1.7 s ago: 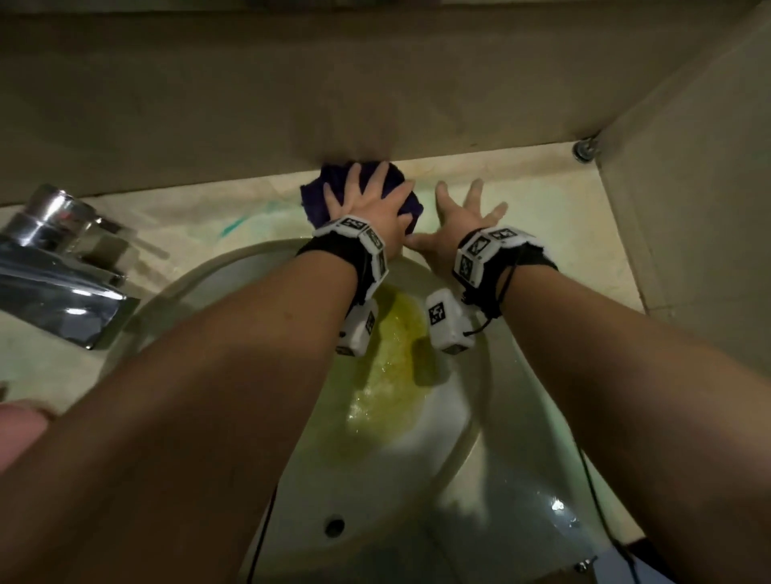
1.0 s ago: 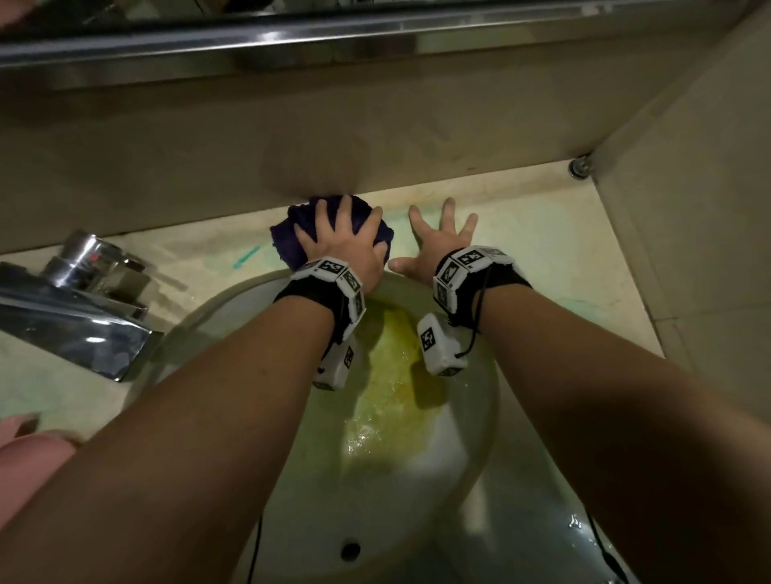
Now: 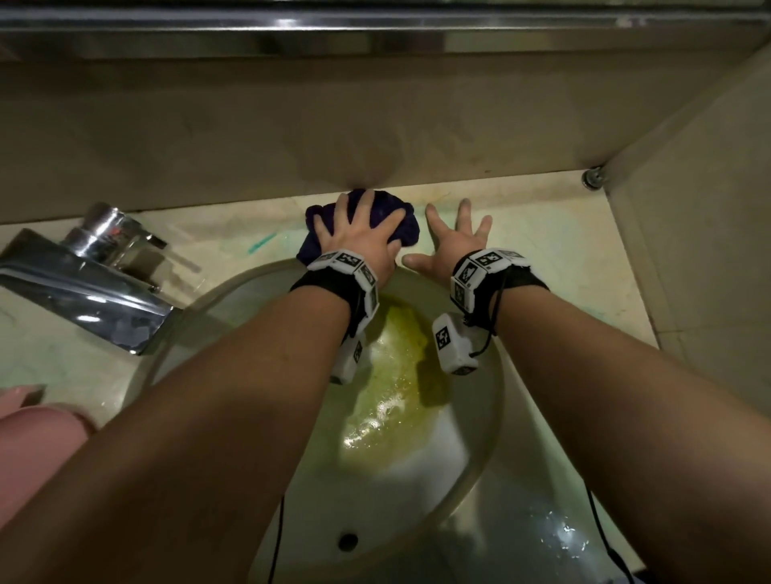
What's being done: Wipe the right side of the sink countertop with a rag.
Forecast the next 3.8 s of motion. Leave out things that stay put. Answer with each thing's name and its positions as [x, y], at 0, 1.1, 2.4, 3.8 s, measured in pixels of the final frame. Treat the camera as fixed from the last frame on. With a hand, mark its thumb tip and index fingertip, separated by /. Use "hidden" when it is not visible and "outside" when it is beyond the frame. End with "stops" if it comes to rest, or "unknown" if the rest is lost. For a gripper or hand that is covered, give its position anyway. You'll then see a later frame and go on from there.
dark purple rag: [360, 222] [342, 240] [342, 240] [333, 226]
left hand: [397, 241]/[401, 208] [374, 249]/[368, 222] [388, 242]/[368, 228] [319, 187]/[294, 189]

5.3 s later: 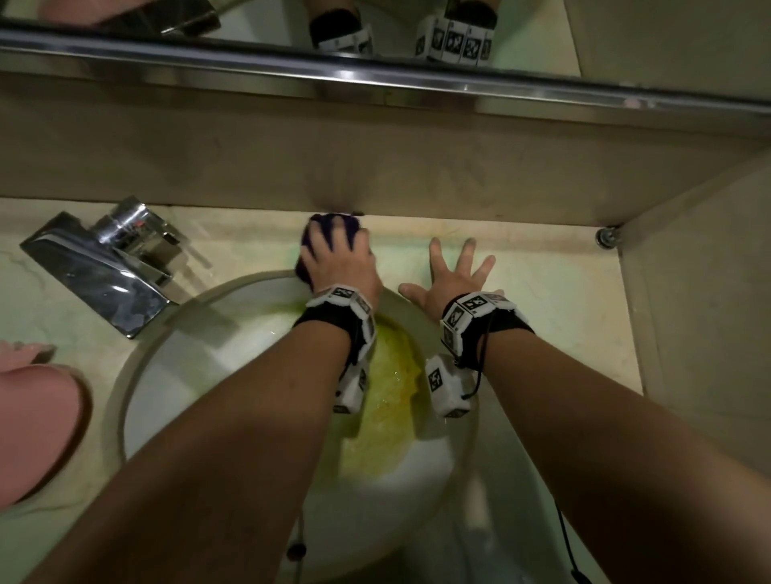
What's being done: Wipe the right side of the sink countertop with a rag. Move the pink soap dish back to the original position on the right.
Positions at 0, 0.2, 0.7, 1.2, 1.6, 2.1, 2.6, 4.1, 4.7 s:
dark purple rag: [331, 241] [301, 235] [329, 241] [315, 236] [341, 251] [326, 261] stops
pink apple-shaped soap dish: [34, 424] [34, 424] [34, 424] [34, 424] [34, 424] [34, 424] [34, 424] [17, 418] outside
left hand: [368, 252]/[358, 231] [331, 246]/[319, 221] [357, 252]/[347, 225] [347, 259]/[329, 205] [352, 261]/[336, 205] [335, 242]/[306, 136] outside outside outside
right hand: [398, 286]/[431, 241] [399, 286]/[432, 241] [396, 285]/[430, 240] [397, 285]/[430, 240] [428, 282]/[427, 245] [454, 258]/[471, 183] [162, 364]/[207, 232] [34, 434]/[60, 380] outside

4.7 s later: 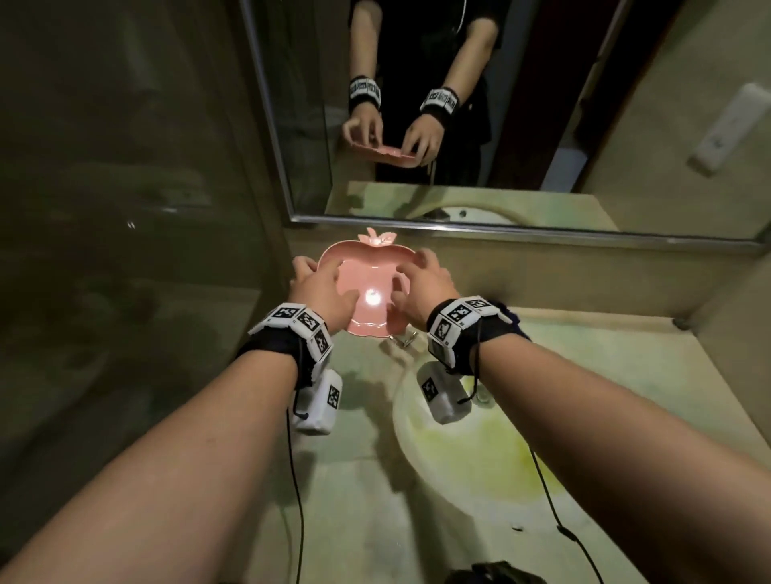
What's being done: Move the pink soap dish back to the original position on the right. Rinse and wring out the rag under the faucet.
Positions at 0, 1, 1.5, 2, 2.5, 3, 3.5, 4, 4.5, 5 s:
dark purple rag: [507, 318] [507, 318] [507, 318] [507, 318] [507, 318] [507, 318] [500, 318] [494, 318] [469, 324] [461, 331]
pink apple-shaped soap dish: [371, 287] [597, 281] [633, 347] [642, 359] [642, 357] [662, 350] stops
left hand: [354, 294]/[341, 267] [592, 276]/[582, 255] [634, 337]/[620, 318] [650, 351]/[632, 333] [653, 354]/[636, 329] [614, 318]/[602, 300] [444, 289]/[427, 274] [387, 387]/[362, 369] [390, 388]/[364, 374] [390, 390]/[366, 376]
right hand: [396, 294]/[396, 276] [631, 277]/[634, 272] [666, 339]/[665, 336] [669, 348]/[674, 346] [666, 344]/[672, 338] [627, 312]/[627, 300] [482, 297]/[482, 279] [486, 338]/[489, 313] [457, 342]/[446, 329] [461, 350]/[444, 340]

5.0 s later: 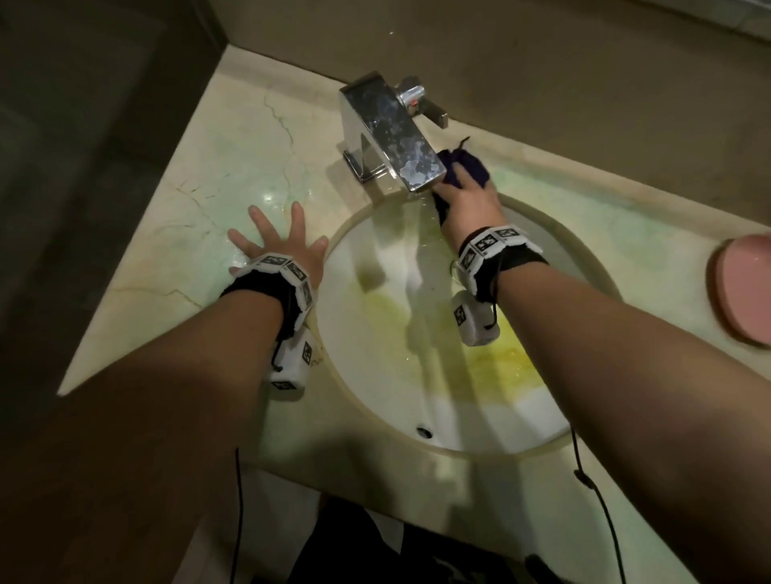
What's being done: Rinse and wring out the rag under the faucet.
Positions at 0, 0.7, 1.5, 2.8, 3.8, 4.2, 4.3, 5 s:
dark purple rag: [460, 177] [440, 284] [404, 247] [414, 245] [414, 240] [409, 240] [408, 240] [419, 248]
left hand: [325, 238]/[300, 208] [452, 299]/[435, 212] [411, 245]/[392, 219] [412, 240]/[396, 210] [416, 262]/[404, 221] [412, 239]/[395, 209] [412, 242]/[401, 214] [413, 236]/[410, 230]
right hand: [449, 207]/[431, 185] [434, 263]/[432, 245] [448, 125]/[456, 101] [453, 156]/[451, 151] [414, 238]/[416, 224] [417, 238]/[412, 213] [416, 238]/[410, 222] [430, 244]/[431, 232]

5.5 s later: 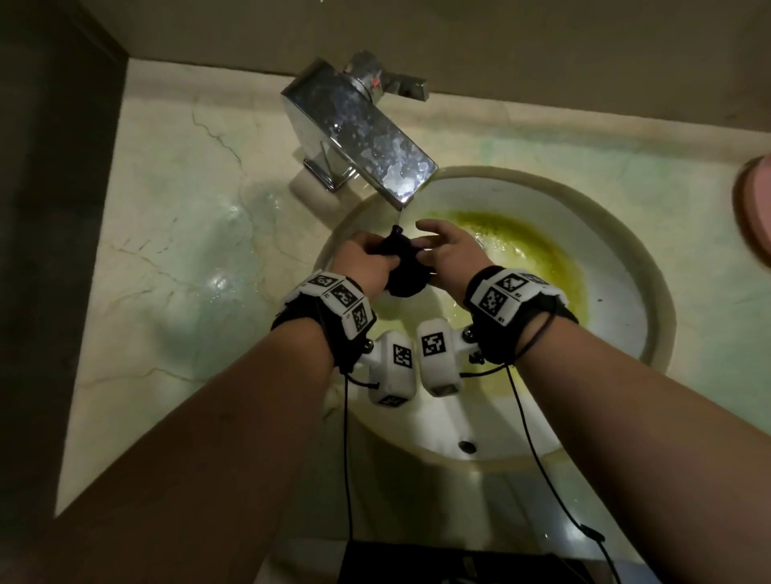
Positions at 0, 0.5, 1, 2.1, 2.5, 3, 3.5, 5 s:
dark purple rag: [402, 264] [407, 254] [399, 245] [401, 251] [403, 252] [407, 243] [406, 243] [412, 247]
left hand: [396, 260]/[390, 245] [405, 256]/[392, 225] [403, 263]/[392, 227] [411, 253]/[403, 221] [412, 251]/[402, 231] [409, 225]/[397, 216] [400, 224]/[390, 209] [397, 255]/[394, 219]
right hand: [420, 259]/[411, 228] [401, 237]/[393, 235] [400, 229]/[405, 217] [404, 211]/[397, 198] [401, 219]/[400, 232] [401, 212]/[392, 204] [393, 209]/[394, 213] [404, 224]/[402, 221]

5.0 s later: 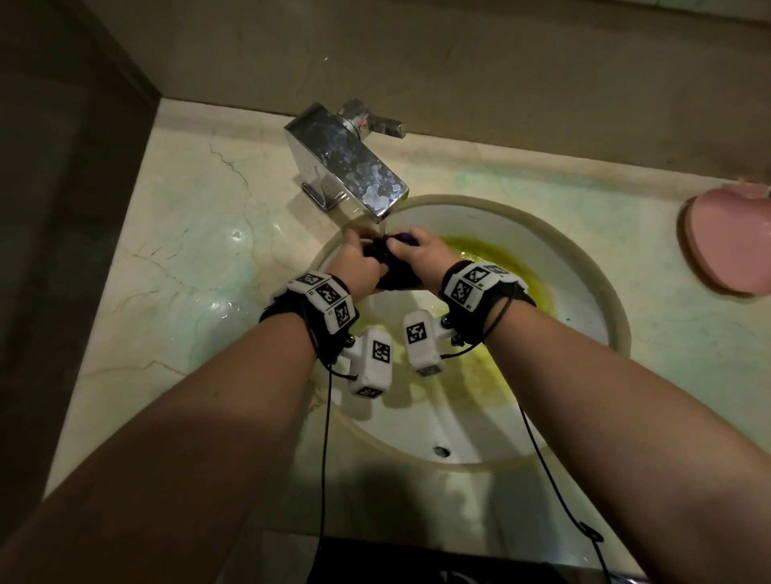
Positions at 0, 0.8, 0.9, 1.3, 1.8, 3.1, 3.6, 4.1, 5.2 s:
dark purple rag: [394, 261] [389, 264] [387, 265] [388, 263] [385, 265] [390, 255] [381, 262] [476, 268] [634, 266]
left hand: [379, 268]/[378, 236] [380, 270]/[377, 245] [382, 248]/[377, 243] [384, 236]/[379, 241] [382, 243]/[376, 246] [392, 259]/[380, 239] [385, 273]/[371, 241] [471, 274]/[465, 241] [730, 166]/[641, 192]
right hand: [386, 241]/[386, 239] [382, 239]/[382, 244] [382, 239]/[381, 242] [389, 223]/[373, 247] [383, 234]/[377, 243] [404, 228]/[398, 205] [425, 174]/[404, 115] [498, 220]/[484, 215] [769, 147]/[632, 144]

